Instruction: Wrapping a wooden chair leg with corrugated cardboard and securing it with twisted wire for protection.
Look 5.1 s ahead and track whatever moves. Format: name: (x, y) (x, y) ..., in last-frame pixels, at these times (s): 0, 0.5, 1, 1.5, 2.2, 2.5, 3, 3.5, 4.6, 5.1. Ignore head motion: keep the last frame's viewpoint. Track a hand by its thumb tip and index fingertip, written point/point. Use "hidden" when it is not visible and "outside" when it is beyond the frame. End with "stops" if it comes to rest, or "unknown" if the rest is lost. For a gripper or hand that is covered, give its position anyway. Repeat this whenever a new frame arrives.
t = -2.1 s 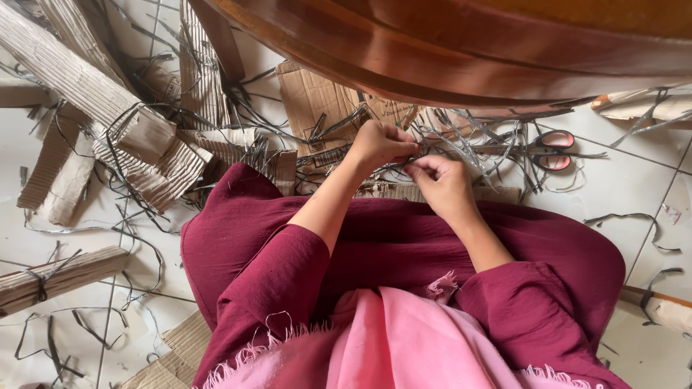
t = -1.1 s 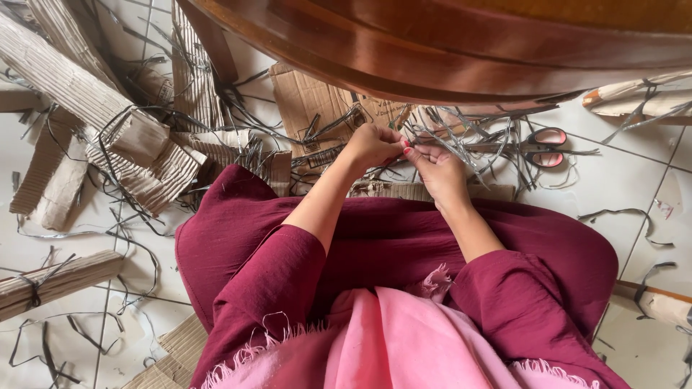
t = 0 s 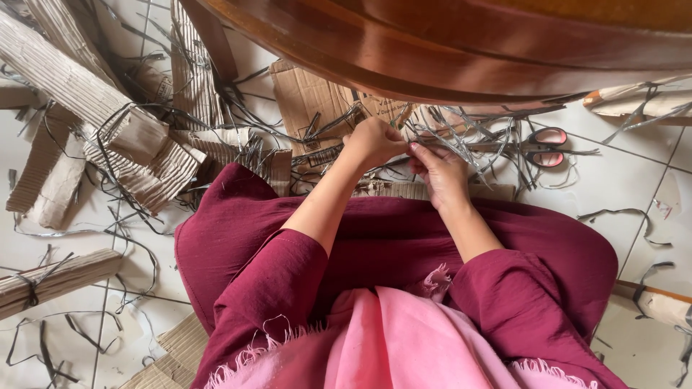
wooden chair: (460, 45) (460, 45) (460, 45) (460, 45) outside outside outside outside outside outside
left hand: (409, 147)/(403, 147) (404, 148)/(402, 146) (408, 148)/(408, 142) (398, 142)/(397, 140) (374, 85)/(370, 71) (340, 44)/outside outside outside outside outside
right hand: (412, 146)/(415, 147) (412, 151)/(421, 153) (411, 149)/(418, 151) (421, 153)/(421, 151) (447, 147)/(463, 141) (400, 179)/(394, 171) outside outside outside outside

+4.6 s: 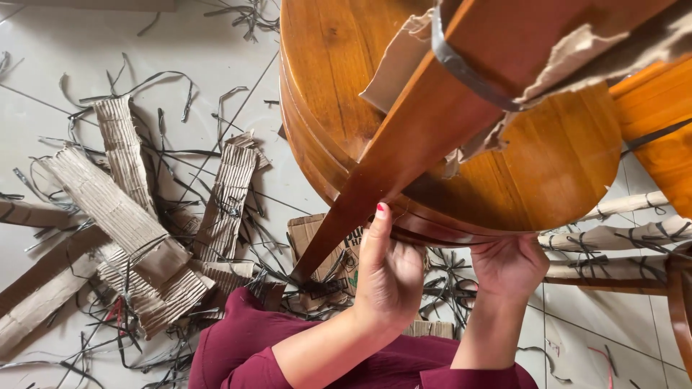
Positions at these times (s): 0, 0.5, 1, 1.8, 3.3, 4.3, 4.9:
wooden chair: (443, 119) (437, 132) (471, 133) (477, 120) (411, 171) (418, 202) (431, 207)
left hand: (383, 211)/(406, 189) (410, 233)/(425, 210) (396, 314)/(403, 283) (354, 174)/(383, 164) (328, 320)/(317, 315) (370, 304)/(374, 276) (371, 310)/(371, 275)
right hand: (525, 230)/(515, 203) (526, 235)/(519, 212) (425, 250)/(410, 238) (426, 237)/(443, 225) (413, 334)/(413, 344) (349, 331)/(350, 327) (344, 341)/(350, 323)

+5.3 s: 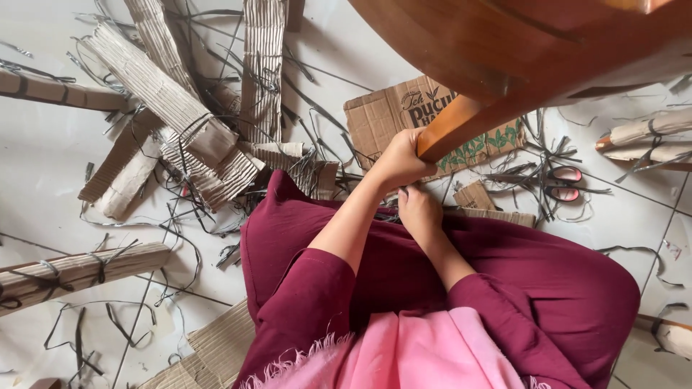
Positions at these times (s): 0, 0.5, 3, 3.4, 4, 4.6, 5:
wooden chair: (524, 52) (519, 50) outside stops
corrugated cardboard strip: (263, 69) (263, 69) (265, 31) (278, 119) (361, 194) (563, 199) (532, 177)
right hand: (398, 190)/(405, 195) (387, 233)/(394, 235) (249, 111)/(267, 80) (276, 152)/(287, 152) (427, 213)/(430, 219) (608, 243)/outside (530, 203)/(598, 173)

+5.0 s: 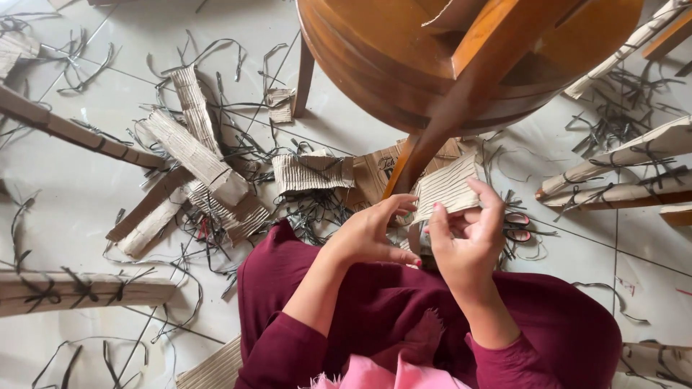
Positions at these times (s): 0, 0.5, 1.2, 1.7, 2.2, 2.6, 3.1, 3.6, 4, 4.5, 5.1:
corrugated cardboard strip: (446, 192) (404, 192) (406, 179) (438, 167) (424, 185) (403, 176) (395, 172) (403, 173) (408, 172) (426, 176) (410, 204)
left hand: (416, 266)/(414, 197) (398, 181)/(395, 181) (392, 189)/(387, 175) (398, 207)/(401, 183) (393, 211)/(391, 200) (373, 199)/(368, 198) (372, 200)/(364, 190) (386, 193)/(371, 171) (388, 192)/(375, 169) (397, 177)/(381, 154) (341, 208)/(339, 191)
right hand: (442, 205)/(472, 177) (405, 208)/(426, 178) (418, 190)/(443, 177) (440, 181)/(448, 177) (453, 177)/(465, 176) (435, 173)/(445, 165) (420, 148)/(437, 152) (416, 172)/(435, 182) (411, 180)/(436, 190) (422, 184)/(434, 185) (417, 246)/(436, 255)

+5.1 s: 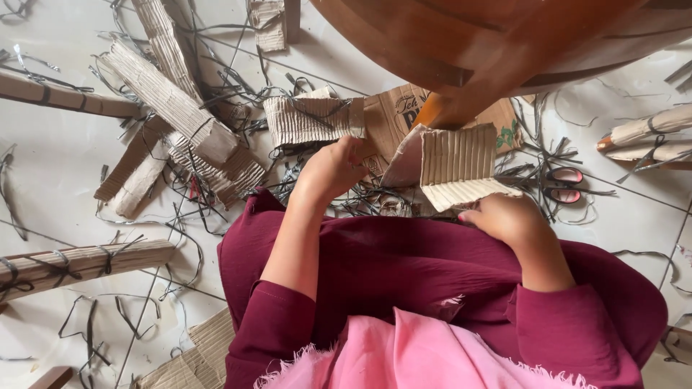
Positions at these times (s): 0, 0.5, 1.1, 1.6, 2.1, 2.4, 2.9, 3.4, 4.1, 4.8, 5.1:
corrugated cardboard strip: (452, 162) (459, 161) (459, 161) (452, 166) (457, 157) (441, 132) (451, 129) (454, 129) (464, 136) (445, 131) (448, 130)
dark tying string: hidden hidden (397, 164) (425, 146) (429, 149) (491, 173) (473, 125) (478, 137) (491, 106) (400, 98) (393, 112)
left hand: (363, 175)/(359, 151) (403, 292)/(407, 269) (388, 212)/(377, 203) (433, 185)/(447, 178) (454, 195)/(439, 168) (449, 160)/(442, 137) (459, 107)/(445, 97) (463, 101)/(448, 112) (473, 116)/(460, 109) (457, 97)/(450, 81) (455, 102)/(448, 85)
right hand: (459, 215)/(480, 221) (400, 207)/(409, 199) (455, 208)/(460, 197) (494, 199)/(489, 186) (500, 186)/(506, 167) (493, 171)/(503, 132) (510, 104)/(520, 103) (503, 112)/(517, 113) (547, 135)/(551, 124) (475, 114)/(488, 88) (467, 106)/(512, 71)

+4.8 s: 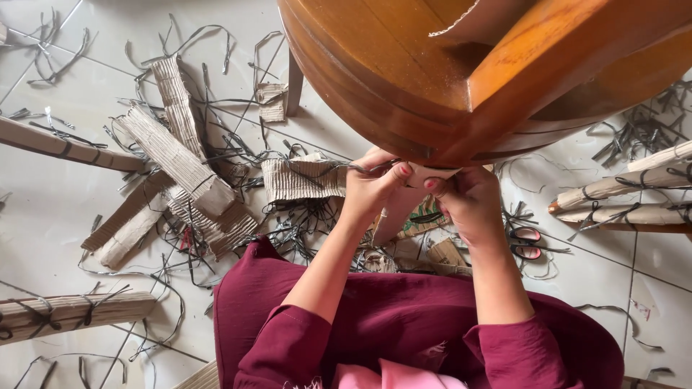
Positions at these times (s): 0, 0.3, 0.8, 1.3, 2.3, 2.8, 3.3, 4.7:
corrugated cardboard strip: (411, 194) (411, 194) (429, 179) (427, 181) (423, 180) (425, 179) (425, 183) (419, 190)
dark tying string: (373, 169) (368, 178) (416, 180) (445, 179) (448, 198) (452, 199) (445, 196) (420, 177)
left hand: (414, 169)/(409, 158) (411, 172)/(406, 161) (415, 193)/(423, 191) (431, 192)/(446, 183) (440, 194)/(446, 183) (440, 193)/(450, 190) (440, 195)/(441, 189) (388, 160)/(400, 164)
right hand: (429, 182)/(438, 164) (422, 176)/(453, 153) (428, 174)/(455, 179) (454, 186)/(468, 180) (451, 213)/(446, 217) (466, 209)/(468, 186) (452, 200)/(453, 202) (429, 197)/(430, 194)

